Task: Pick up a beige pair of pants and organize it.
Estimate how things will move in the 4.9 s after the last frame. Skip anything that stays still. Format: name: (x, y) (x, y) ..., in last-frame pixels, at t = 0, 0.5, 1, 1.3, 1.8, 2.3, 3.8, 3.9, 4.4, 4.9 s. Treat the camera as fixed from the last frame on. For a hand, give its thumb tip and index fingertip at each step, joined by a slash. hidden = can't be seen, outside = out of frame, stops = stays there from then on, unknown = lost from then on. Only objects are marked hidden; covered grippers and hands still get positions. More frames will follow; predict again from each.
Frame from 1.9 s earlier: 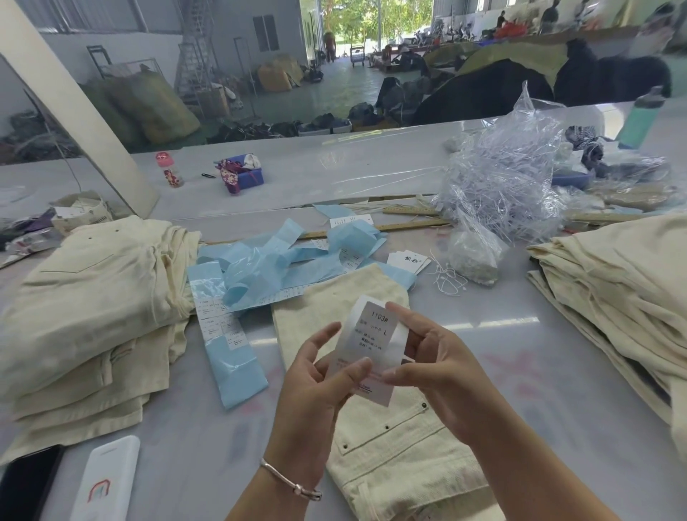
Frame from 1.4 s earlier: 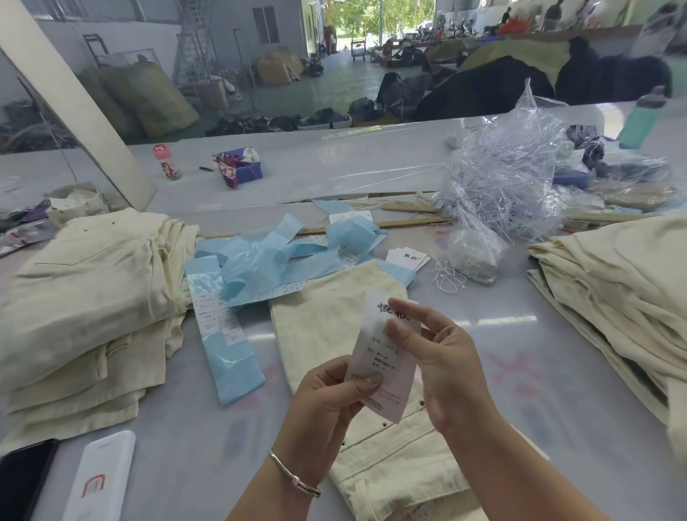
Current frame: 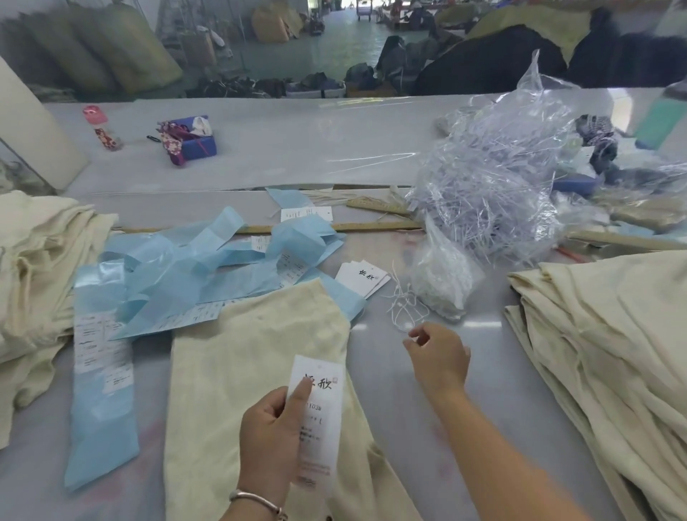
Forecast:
white hang tag: (315, 423) (301, 420) (291, 402) (278, 441) (219, 520) (234, 487) outside outside outside (400, 516)
thin white tag string: hidden (403, 299) (390, 295) (367, 399) (399, 320) (370, 329) (220, 520) outside outside outside
folded beige pants: (263, 376) (263, 376) (263, 376) (263, 376) (263, 376) (263, 376) (263, 376) (263, 376) (263, 376) (303, 445)
left hand: (307, 379)/(287, 424) (297, 378)/(289, 415) (285, 381)/(301, 380) (273, 423)/(294, 414) (214, 496)/(233, 493) (246, 506)/(242, 444) (187, 490)/(177, 519) (184, 491)/outside outside outside
right hand: (409, 339)/(408, 336) (406, 317)/(401, 304) (400, 298)/(403, 297) (383, 408)/(383, 408) (402, 315)/(406, 317) (368, 332)/(363, 336) outside/(244, 510) outside/(257, 496) outside outside

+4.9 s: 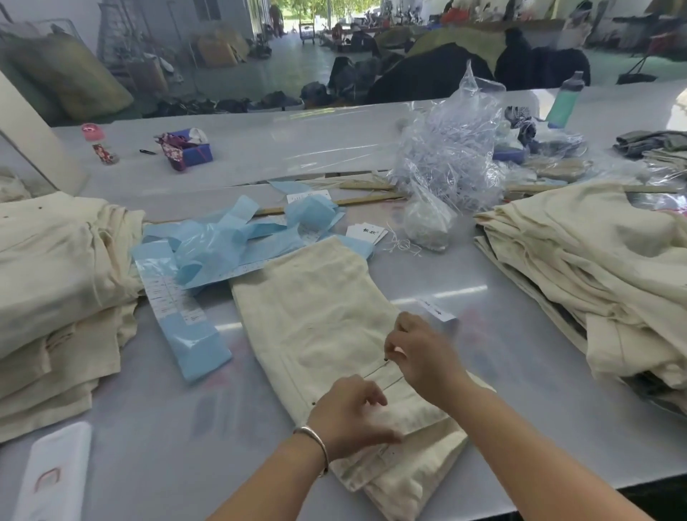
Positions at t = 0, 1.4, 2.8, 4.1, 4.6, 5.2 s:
white hang tag: (436, 312) (438, 402) (412, 399) (397, 412) (395, 412) (382, 428)
thin white tag string: (378, 367) (336, 449) (352, 407) (333, 415) (332, 419) (329, 433)
left hand: (403, 436)/(386, 406) (332, 458)/(332, 440) (340, 408)/(343, 410) (327, 414)/(323, 422) (325, 417)/(319, 421) (283, 370)/(266, 371)
right hand: (394, 353)/(395, 354) (329, 456)/(327, 451) (357, 407)/(357, 413) (330, 414)/(326, 417) (327, 412)/(329, 416) (378, 353)/(405, 329)

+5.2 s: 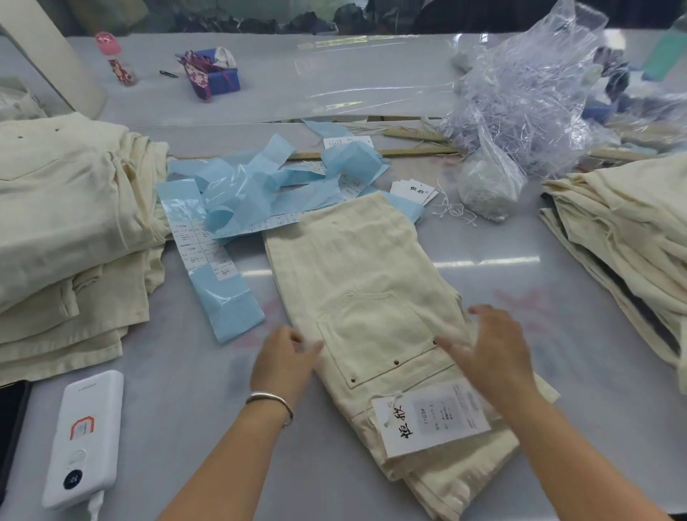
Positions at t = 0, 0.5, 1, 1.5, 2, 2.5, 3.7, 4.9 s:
white hang tag: (432, 417) (410, 439) hidden hidden hidden outside stops
folded beige pants: (386, 338) (384, 346) (483, 287) outside (654, 256) (621, 231) stops
folded beige pants: (64, 204) (64, 204) (64, 204) (64, 204) (64, 204) (64, 204) outside (55, 227)
left hand: (324, 341)/(305, 341) (333, 331)/(343, 326) (450, 275)/(451, 244) outside outside/(677, 247) (512, 257)/(508, 255) (43, 251)/(40, 222) outside
right hand: (434, 337)/(465, 312) (427, 350)/(444, 330) (633, 288)/(646, 234) outside outside outside (103, 242)/(116, 241) (107, 207)/(100, 194)

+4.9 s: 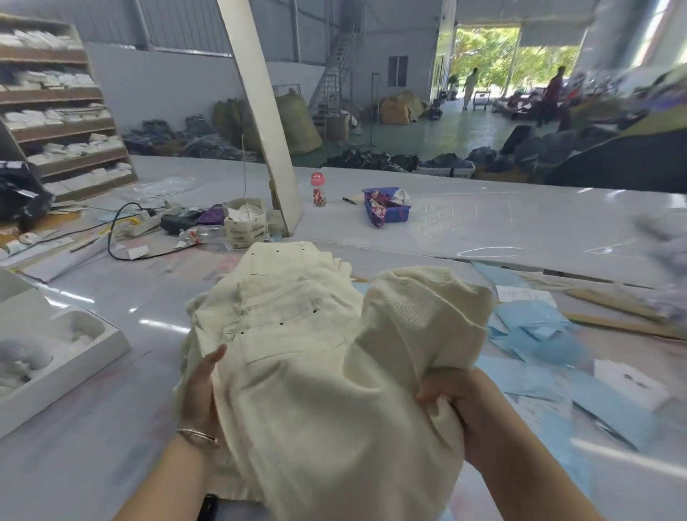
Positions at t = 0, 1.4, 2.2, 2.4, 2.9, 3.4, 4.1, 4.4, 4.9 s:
folded beige pants: (343, 392) outside outside outside outside outside outside stops
blue strip of stickers: (553, 430) (553, 430) (553, 430) (553, 430) (553, 430) (553, 430) (419, 421) (401, 411) (397, 407)
left hand: (227, 344)/(231, 326) outside outside outside outside outside (417, 474)/(396, 456) (401, 431)/(359, 400) (400, 401)/(405, 396)
right hand: (418, 405)/(417, 392) outside outside outside outside outside (510, 514)/(509, 517) (434, 454)/(432, 440) (406, 413)/(399, 393)

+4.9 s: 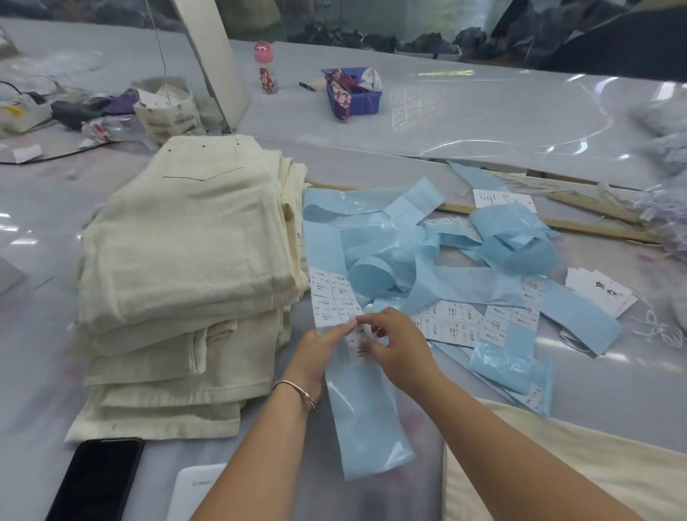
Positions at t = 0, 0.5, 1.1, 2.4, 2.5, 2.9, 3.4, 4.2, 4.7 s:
blue strip of stickers: (346, 338) (344, 340) (335, 329) (328, 326) stops
small white size sticker: (357, 344) (354, 345) (442, 368) (631, 330) (630, 325) (631, 327) (683, 282) (680, 485) (659, 513)
white hang tag: (606, 290) (606, 290) (606, 290) (606, 290) (608, 289) (609, 290) outside outside outside
left hand: (354, 326)/(361, 319) (343, 319)/(350, 317) (333, 319)/(311, 323) (629, 342)/(619, 334) (627, 339)/(620, 332) (626, 343)/(623, 331) outside/(655, 282) outside/(628, 452) outside/(607, 468)
right hand: (361, 337)/(354, 316) (353, 326)/(356, 326) (455, 360)/(461, 353) (598, 301)/(622, 284) (595, 300)/(619, 286) (618, 295)/(621, 277) outside outside outside

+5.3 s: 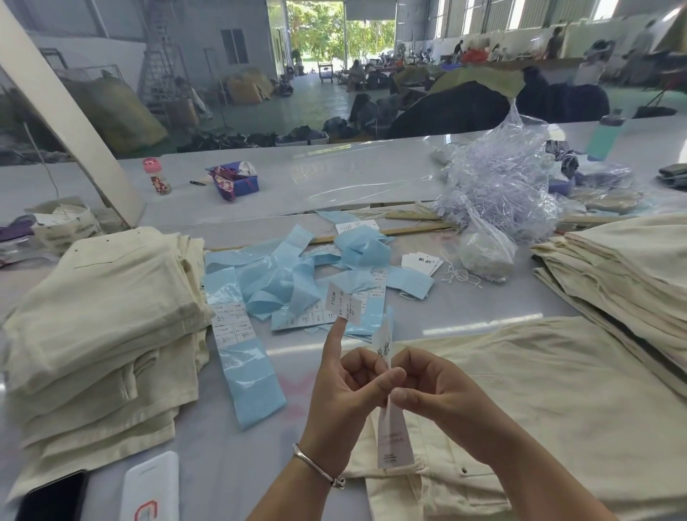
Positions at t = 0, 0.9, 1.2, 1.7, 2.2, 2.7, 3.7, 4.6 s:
small white size sticker: (345, 304) (348, 313) (345, 316) (370, 344) (391, 358) (393, 351) (423, 365) (444, 319)
white hang tag: (391, 397) (395, 409) (387, 391) (401, 375) (398, 366) (399, 359) (423, 365) (444, 320)
left hand: (401, 376)/(349, 309) (399, 383)/(353, 319) (391, 382)/(350, 323) (371, 369)/(367, 353) (401, 368)/(386, 360) (413, 367)/(392, 357) (415, 393)/(399, 349) (435, 304)/(438, 320)
right hand: (386, 392)/(391, 383) (393, 396)/(402, 394) (406, 390)/(402, 391) (408, 406)/(409, 344) (402, 409)/(400, 336) (402, 401)/(406, 323) (424, 343)/(433, 306) (474, 330)/(467, 308)

